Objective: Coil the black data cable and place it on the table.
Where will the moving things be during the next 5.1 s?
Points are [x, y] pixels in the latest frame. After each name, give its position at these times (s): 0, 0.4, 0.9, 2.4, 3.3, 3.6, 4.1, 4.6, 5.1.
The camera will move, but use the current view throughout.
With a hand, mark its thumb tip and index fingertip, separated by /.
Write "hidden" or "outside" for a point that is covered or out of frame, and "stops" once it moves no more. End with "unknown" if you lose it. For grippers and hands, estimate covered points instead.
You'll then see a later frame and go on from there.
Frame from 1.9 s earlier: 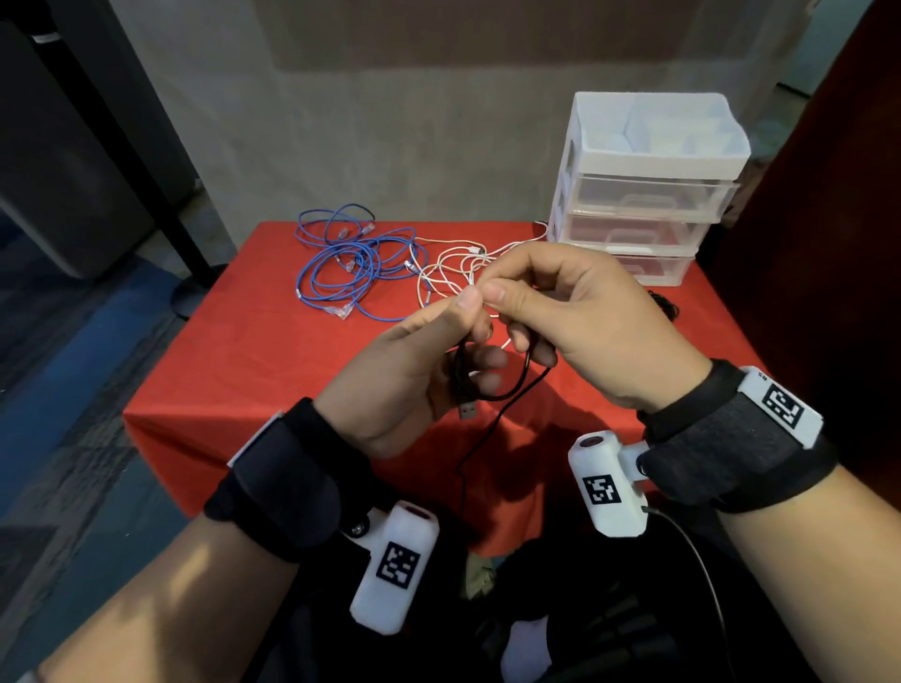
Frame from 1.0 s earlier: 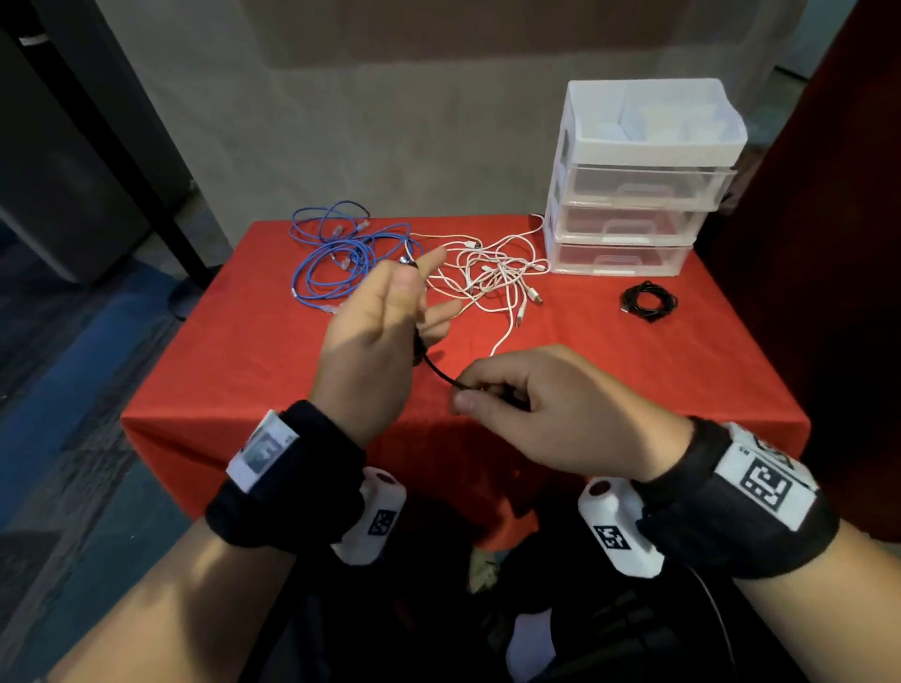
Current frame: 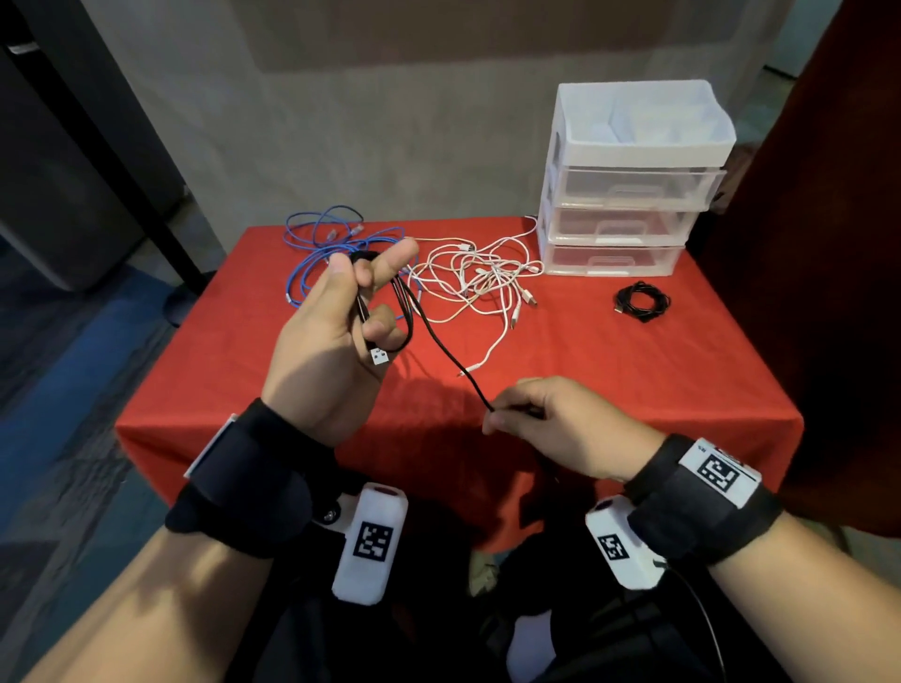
black data cable: [394, 303] [441, 374] [455, 374] [456, 344] [453, 323] [459, 329] [451, 345] [390, 344] [439, 342]
left hand: [346, 251]/[365, 279] [434, 297]/[456, 324] [448, 326]/[451, 370] [421, 299]/[433, 323] [397, 286]/[429, 318] [408, 290]/[438, 318] [416, 299]/[437, 324] [353, 311]/[366, 318] [402, 292]/[422, 313]
right hand: [490, 418]/[486, 430] [482, 415]/[476, 428] [490, 375]/[476, 374] [507, 345]/[504, 349] [475, 344]/[492, 317] [486, 341]/[493, 303] [473, 360]/[467, 354] [522, 394]/[524, 398] [459, 398]/[463, 405]

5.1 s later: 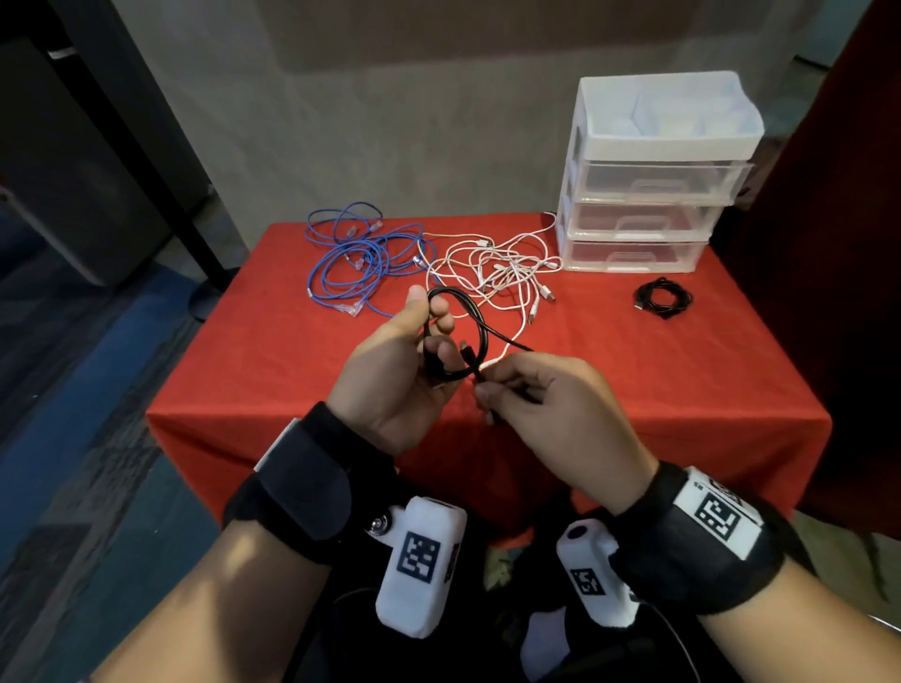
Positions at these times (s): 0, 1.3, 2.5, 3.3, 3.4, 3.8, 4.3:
black data cable: [459, 335] [484, 425] [493, 376] [500, 365] stops
left hand: [423, 286]/[443, 306] [477, 341]/[496, 374] [470, 325]/[486, 363] [478, 317]/[487, 351] [478, 314]/[485, 346] [477, 315]/[497, 340] [466, 322]/[488, 351]
right hand: [478, 391]/[482, 398] [483, 384]/[483, 386] [493, 377]/[477, 361] [502, 381]/[496, 345] [510, 385]/[494, 352] [516, 355]/[509, 361] [519, 369]/[507, 353]

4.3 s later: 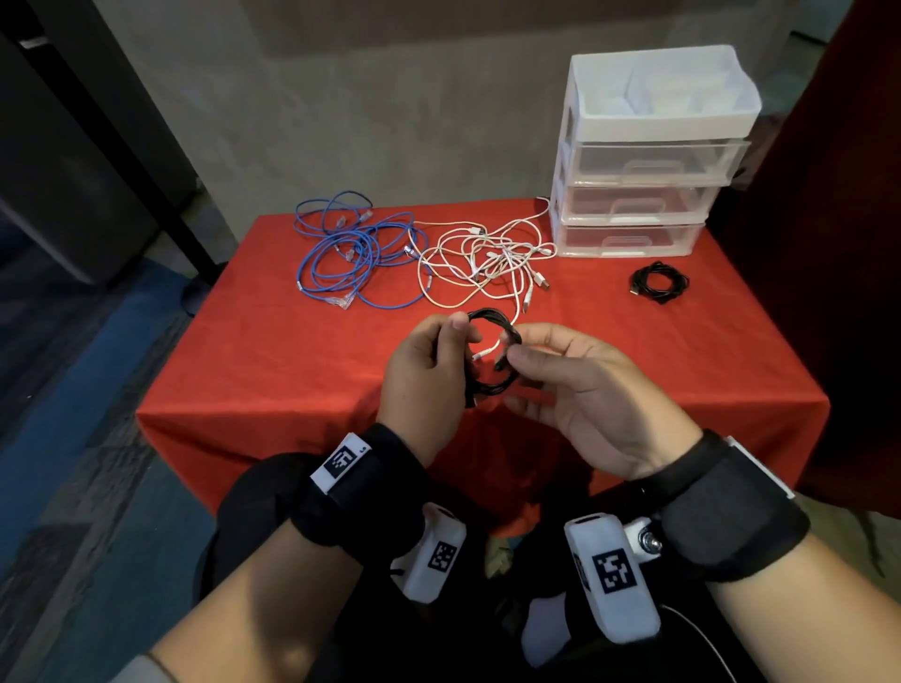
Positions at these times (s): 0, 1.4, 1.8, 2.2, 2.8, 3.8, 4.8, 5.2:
black data cable: [490, 352] [490, 359] [488, 359] [493, 366] [492, 354] [518, 366] [530, 353] [516, 360]
left hand: [457, 313]/[479, 342] [458, 312]/[474, 326] [461, 328]/[463, 330] [458, 331]/[479, 332] [458, 303]/[468, 292] [488, 363]/[510, 341] [493, 383]/[514, 365] [504, 369]/[495, 379]
right hand: [511, 360]/[500, 343] [527, 365]/[519, 358] [523, 363]/[519, 342] [525, 366]/[509, 357] [523, 387]/[506, 368] [546, 354]/[544, 373] [522, 390]/[531, 365] [504, 408]/[509, 377]

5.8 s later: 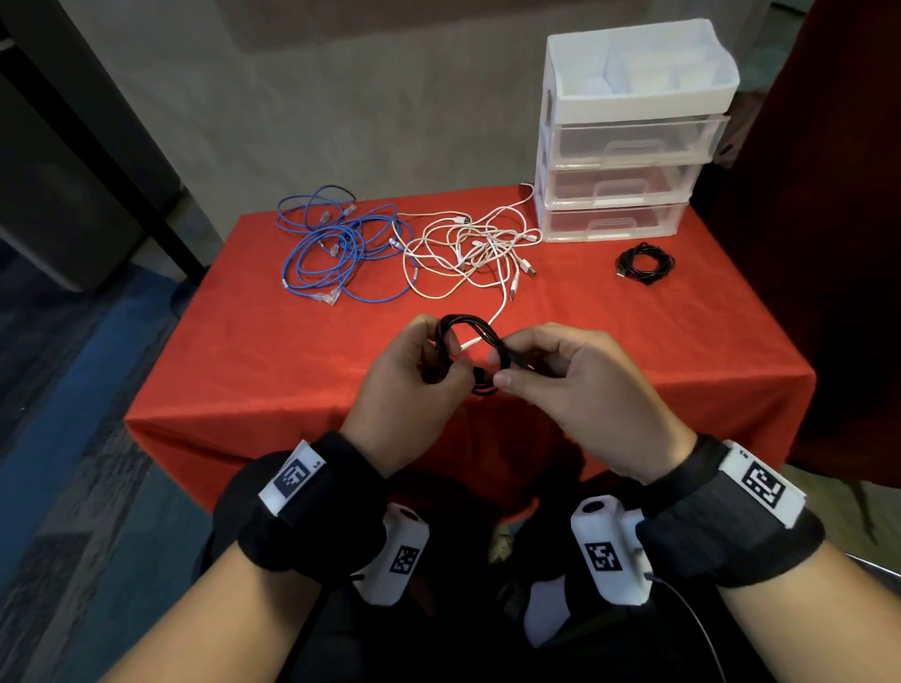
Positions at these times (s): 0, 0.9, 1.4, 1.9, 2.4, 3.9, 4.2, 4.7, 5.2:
black data cable: [470, 352] [488, 348] [478, 361] [484, 356] [492, 358] [483, 346] [484, 350] [494, 354] [482, 353]
left hand: [468, 360]/[456, 357] [478, 355]/[482, 349] [457, 353]/[481, 338] [466, 353]/[490, 331] [475, 362]/[490, 350] [465, 342]/[482, 335] [466, 345]/[484, 341] [470, 339]/[488, 335] [455, 328]/[465, 326]
right hand: [496, 379]/[490, 359] [501, 357]/[493, 345] [523, 340]/[509, 358] [504, 366]/[503, 341] [517, 366]/[504, 352] [516, 367]/[513, 349] [519, 366]/[508, 351] [529, 370]/[512, 377] [530, 380]/[512, 370]

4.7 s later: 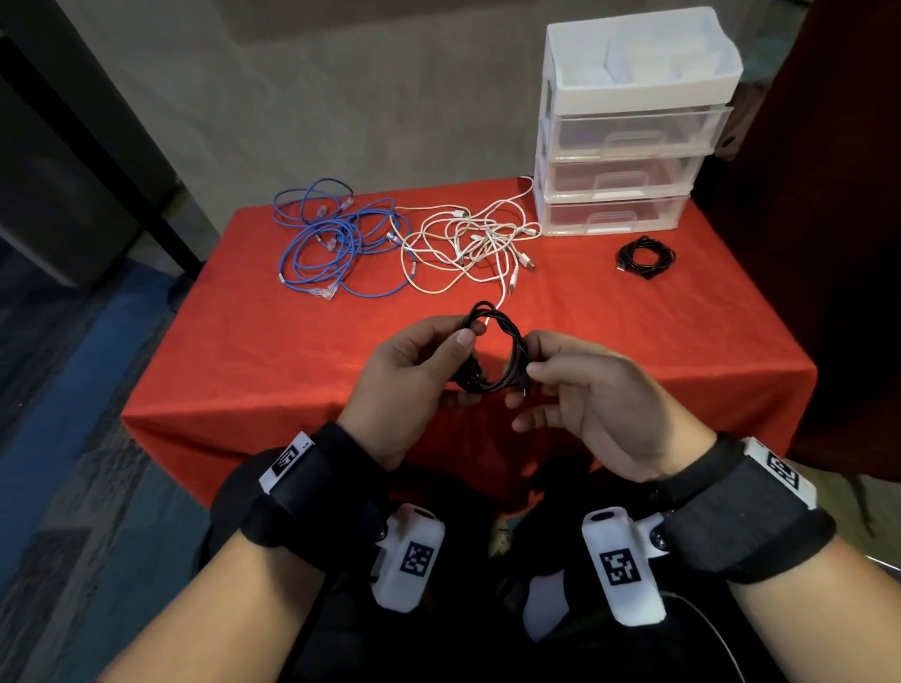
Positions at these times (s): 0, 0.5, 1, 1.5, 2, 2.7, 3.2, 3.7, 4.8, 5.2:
black data cable: [491, 349] [481, 348] [499, 353] [508, 350] [579, 337] [686, 248] [683, 244] [633, 244] [633, 244] [625, 252]
blue data cable: [332, 239] [332, 239] [332, 239] [332, 239] [332, 239] [332, 239] [332, 239] [332, 239] [336, 242] [342, 294]
left hand: [468, 334]/[486, 330] [453, 323]/[463, 320] [476, 338]/[489, 336] [481, 356]/[486, 371] [551, 337]/[544, 341] [649, 267]/[642, 260] [597, 254]/[586, 265] [420, 310]/[425, 306] [387, 240]/[380, 246] [351, 320]/[341, 285]
right hand: [528, 365]/[510, 372] [528, 376]/[510, 366] [513, 351]/[504, 360] [529, 334]/[515, 338] [583, 333]/[576, 339] [676, 270]/[683, 264] [665, 252]/[661, 252] [473, 298]/[487, 310] [431, 204]/[438, 220] [530, 269]/[519, 233]

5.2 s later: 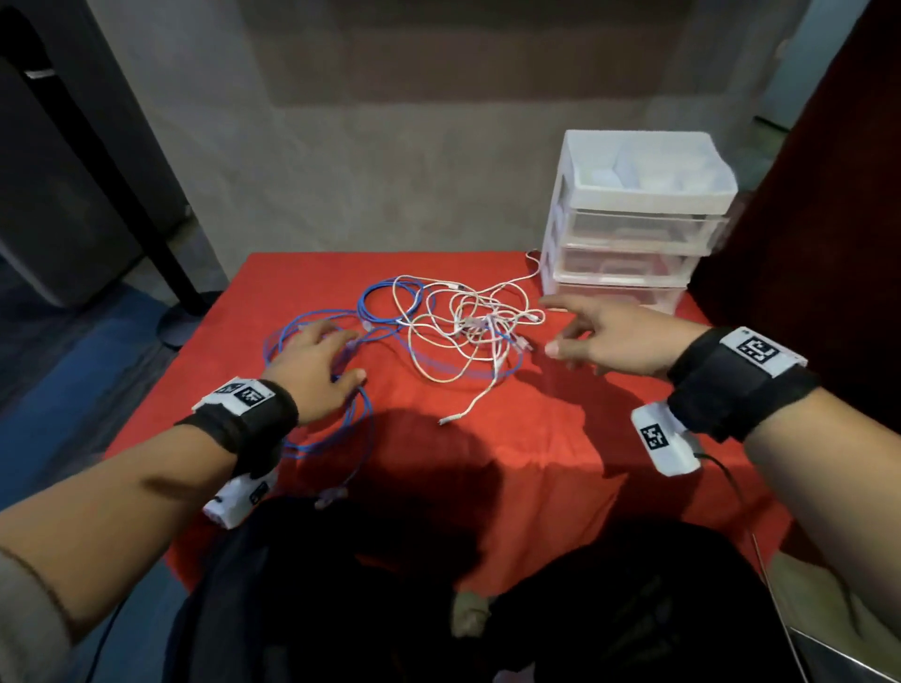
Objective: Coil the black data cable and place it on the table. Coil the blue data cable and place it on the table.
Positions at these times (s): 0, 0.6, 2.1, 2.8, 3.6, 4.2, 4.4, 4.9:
black data cable: [638, 342] [624, 342] [421, 369] [225, 392] stops
black data cable: [638, 335] [623, 332] [416, 359] [225, 375] [218, 373] stops
blue data cable: [352, 349] [381, 334] [389, 339] [389, 339] [389, 339] [389, 339] [404, 335] [417, 352]
left hand: [362, 378]/[354, 342] [439, 377]/[431, 371] [404, 338]/[438, 356] [228, 332]/[228, 359] [341, 357]/[348, 364] [480, 408]/[474, 406] [481, 411]/[455, 407] [388, 353]/[390, 357]
right hand: [545, 347]/[535, 312] [598, 361]/[620, 316] [416, 394]/[421, 302] [410, 418]/[412, 377] [461, 432]/[464, 409] [528, 442]/[522, 417] [544, 441]/[546, 436] [613, 354]/[610, 354]

